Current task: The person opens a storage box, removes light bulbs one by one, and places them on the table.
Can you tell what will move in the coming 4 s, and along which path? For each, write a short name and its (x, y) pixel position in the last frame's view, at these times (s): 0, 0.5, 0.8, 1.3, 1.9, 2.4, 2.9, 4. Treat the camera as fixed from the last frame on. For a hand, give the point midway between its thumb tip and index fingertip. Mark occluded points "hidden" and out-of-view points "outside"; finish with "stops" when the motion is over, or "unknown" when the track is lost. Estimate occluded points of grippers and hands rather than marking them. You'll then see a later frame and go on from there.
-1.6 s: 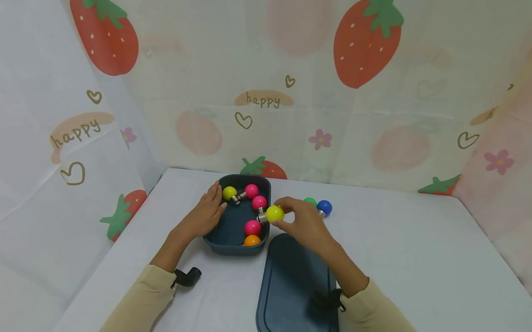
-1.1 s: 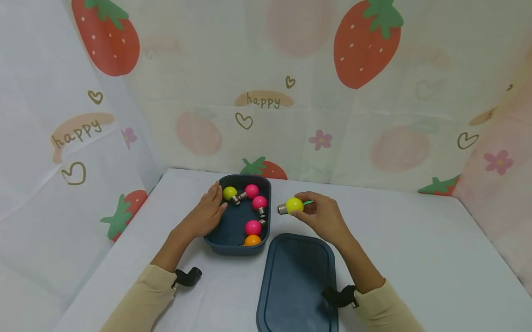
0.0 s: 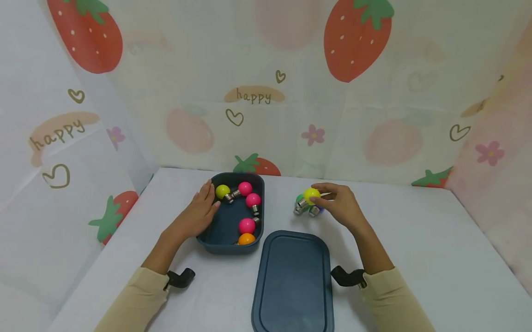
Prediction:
yellow light bulb: (310, 197) (323, 193) (329, 195) (336, 201) (333, 207) (330, 207) (332, 209) (337, 212)
right hand: (305, 191) (318, 188) (324, 187) (329, 193) (327, 197) (325, 197) (328, 194) (328, 184)

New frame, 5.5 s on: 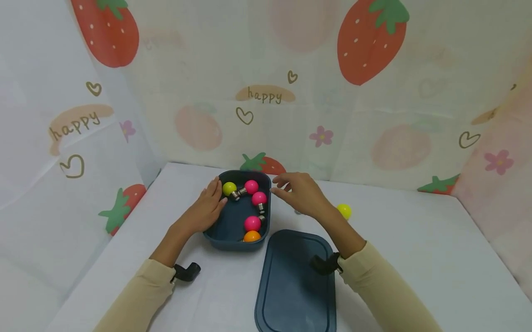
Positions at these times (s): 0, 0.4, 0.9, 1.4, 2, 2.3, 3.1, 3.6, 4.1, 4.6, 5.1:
yellow light bulb: (230, 190) (230, 190) (230, 190) (230, 190) (230, 190) (229, 190) (227, 191) (227, 190) (231, 182) (241, 183) (253, 185)
right hand: (269, 186) (254, 179) (238, 176) (231, 177) (229, 180) (229, 183) (227, 187) (226, 188) (229, 179) (239, 178) (251, 180)

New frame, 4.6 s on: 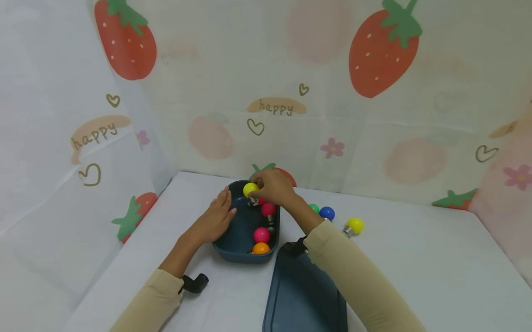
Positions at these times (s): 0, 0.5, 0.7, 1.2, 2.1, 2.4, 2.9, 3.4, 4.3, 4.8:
yellow light bulb: (251, 192) (264, 194) (271, 198) (290, 208) (322, 212) (334, 211) (350, 210) (368, 211) (373, 228) (366, 225)
right hand: (248, 187) (261, 190) (267, 192) (286, 203) (315, 206) (327, 204) (342, 203) (358, 204) (365, 222) (359, 219)

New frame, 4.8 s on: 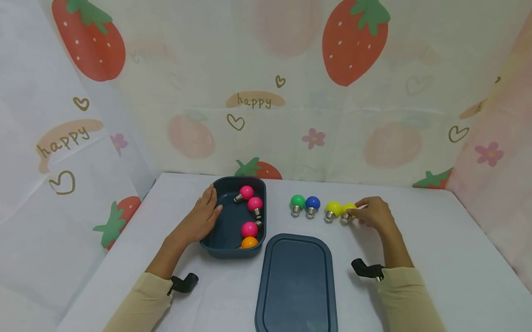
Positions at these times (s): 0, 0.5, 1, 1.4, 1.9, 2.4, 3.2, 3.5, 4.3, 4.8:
right hand: (343, 207) (337, 204) (337, 204) (338, 204) (340, 203) (343, 198) (320, 193) (299, 196) (258, 212) (245, 221)

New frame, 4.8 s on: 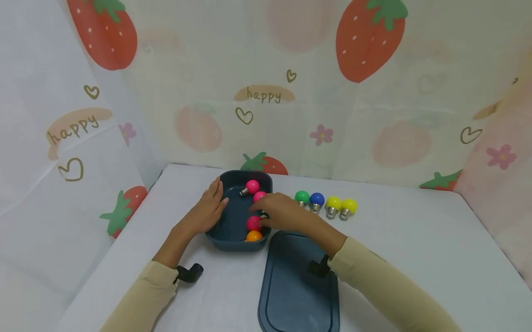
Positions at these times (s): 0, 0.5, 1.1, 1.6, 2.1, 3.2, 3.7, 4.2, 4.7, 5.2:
pink light bulb: (254, 223) (253, 223) (246, 221) (248, 215) (269, 210) (295, 214) stops
right hand: (251, 216) (251, 219) (242, 217) (245, 214) (265, 209) (289, 212) (289, 214) (289, 215) (290, 213) (290, 208)

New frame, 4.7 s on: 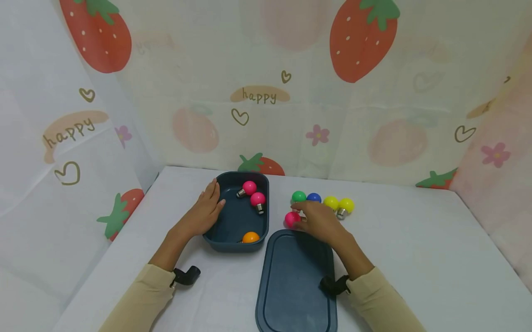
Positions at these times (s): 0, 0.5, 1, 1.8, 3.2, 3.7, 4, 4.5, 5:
orange light bulb: (249, 238) (249, 238) (249, 238) (249, 238) (246, 237) (243, 231) (245, 226) (253, 222) (266, 219)
right hand: (287, 213) (286, 208) (272, 210) (246, 224) (244, 231) (240, 228) (242, 223) (249, 220) (262, 216)

